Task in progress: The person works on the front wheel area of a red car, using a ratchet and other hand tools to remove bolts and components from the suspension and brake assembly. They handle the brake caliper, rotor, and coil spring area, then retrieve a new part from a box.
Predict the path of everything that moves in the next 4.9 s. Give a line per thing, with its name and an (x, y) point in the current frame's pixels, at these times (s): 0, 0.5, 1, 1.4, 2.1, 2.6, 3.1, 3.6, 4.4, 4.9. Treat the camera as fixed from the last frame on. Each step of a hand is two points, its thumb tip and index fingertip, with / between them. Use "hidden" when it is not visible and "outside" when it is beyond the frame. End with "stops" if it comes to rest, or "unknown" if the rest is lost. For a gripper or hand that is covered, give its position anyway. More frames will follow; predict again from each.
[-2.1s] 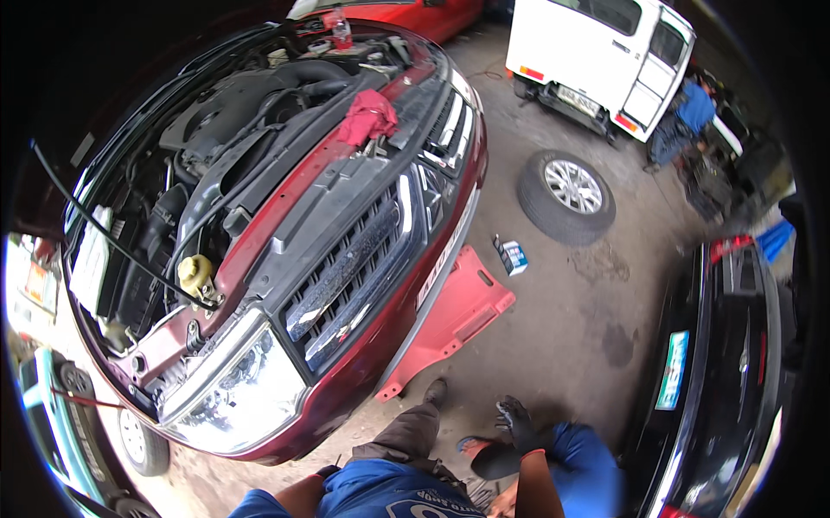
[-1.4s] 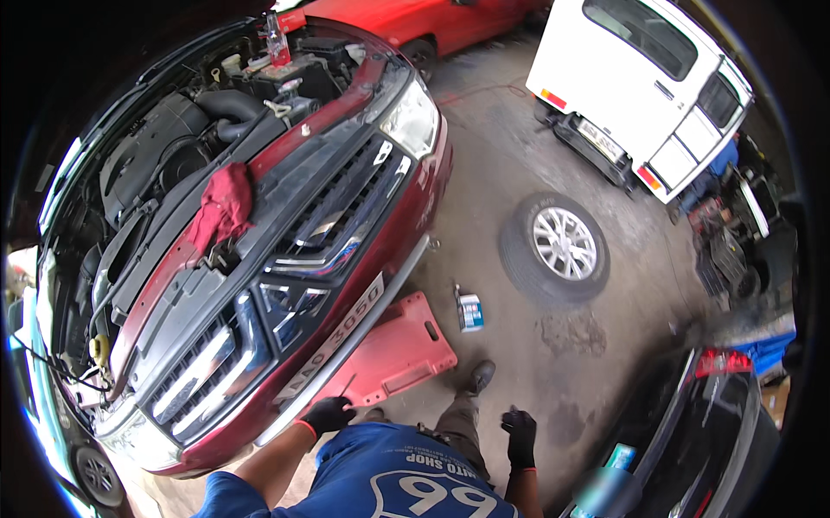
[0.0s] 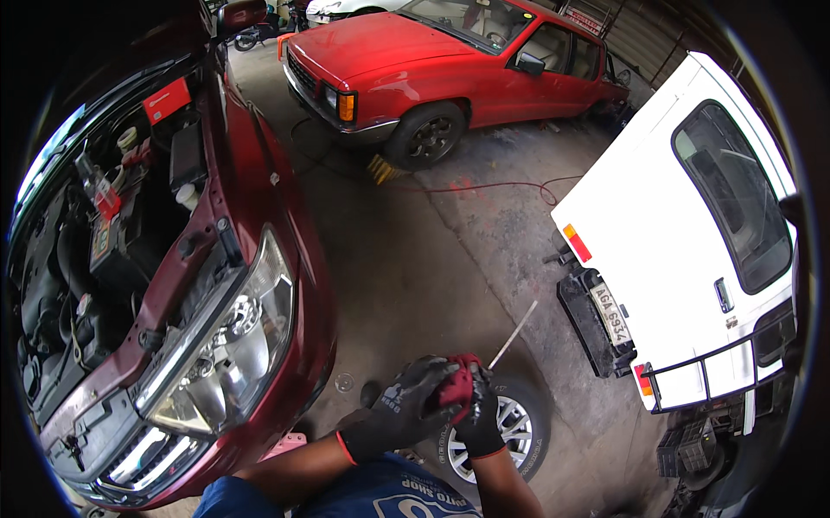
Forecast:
red shop rag: (458, 383) (433, 253) (368, 180) hidden hidden hidden (501, 175) (467, 178) (382, 201) (211, 103)
black-handled flathead screwdriver: (497, 357) (468, 225) (368, 158) hidden hidden hidden (480, 180) (447, 184) (378, 202) (231, 70)
left hand: (454, 411)/(456, 371) (423, 268)/(416, 241) (375, 178)/(372, 172) (356, 227)/(351, 232) (450, 196)/(443, 207) (489, 167)/(480, 176) (502, 181)/(490, 186) (462, 187)/(457, 191) (372, 206)/(380, 217) (214, 82)/(209, 94)
right hand: (468, 382)/(450, 369) (461, 252)/(450, 249) (422, 200)/(408, 185) (506, 201)/(513, 202) (488, 151)/(485, 159) (475, 139)/(474, 145) (468, 140)/(468, 146) (446, 120)/(449, 127) (276, 97)/(264, 96) (166, 84)/(149, 90)

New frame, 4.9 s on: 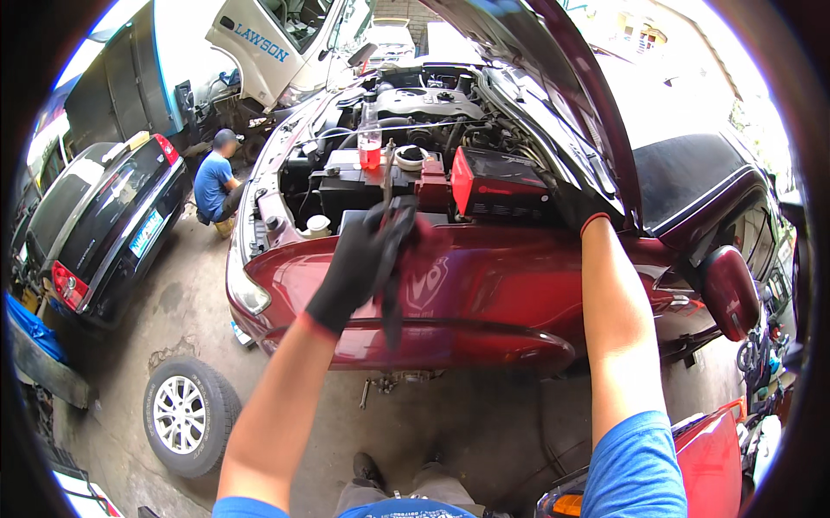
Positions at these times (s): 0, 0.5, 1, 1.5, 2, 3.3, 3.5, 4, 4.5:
red shop rag: (415, 236) (465, 206) (423, 469) (397, 466) (413, 419) (424, 393) stops
black-handled flathead screwdriver: (388, 227) (452, 216) (408, 455) (395, 458) (407, 420) (439, 416) stops
black and red Brembo brake pad box: (502, 185) (502, 164) (537, 427) (490, 477) (460, 428) (457, 437) (453, 439) (458, 452) (456, 457)
left hand: (407, 218)/(413, 225) (461, 184)/(462, 182) (432, 454)/(430, 444) (404, 461)/(399, 462) (419, 417)/(416, 417) (389, 339)/(396, 335) (385, 339)/(392, 333) (399, 343)/(397, 334) (390, 337)/(388, 329)
right hand: (553, 189)/(536, 165) (549, 160)/(538, 159) (586, 433)/(581, 415) (505, 484)/(507, 487) (478, 429)/(479, 428) (474, 439)/(479, 436) (450, 436)/(457, 427) (456, 449)/(462, 444) (464, 451)/(465, 450)

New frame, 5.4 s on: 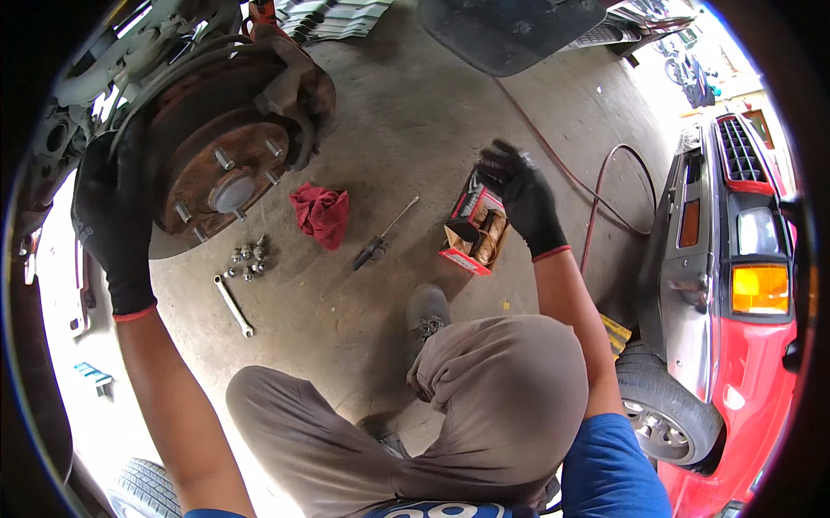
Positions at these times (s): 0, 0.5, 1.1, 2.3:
black and red Brembo brake pad box: (476, 225) (479, 230) (474, 219) (462, 205)
left hand: (127, 143)/(118, 131) (122, 142)/(119, 115) (121, 146)/(117, 146) (119, 151)/(117, 149)
right hand: (533, 170)/(505, 155) (508, 237)/(504, 242) (480, 179)/(472, 182) (457, 200)/(468, 204)

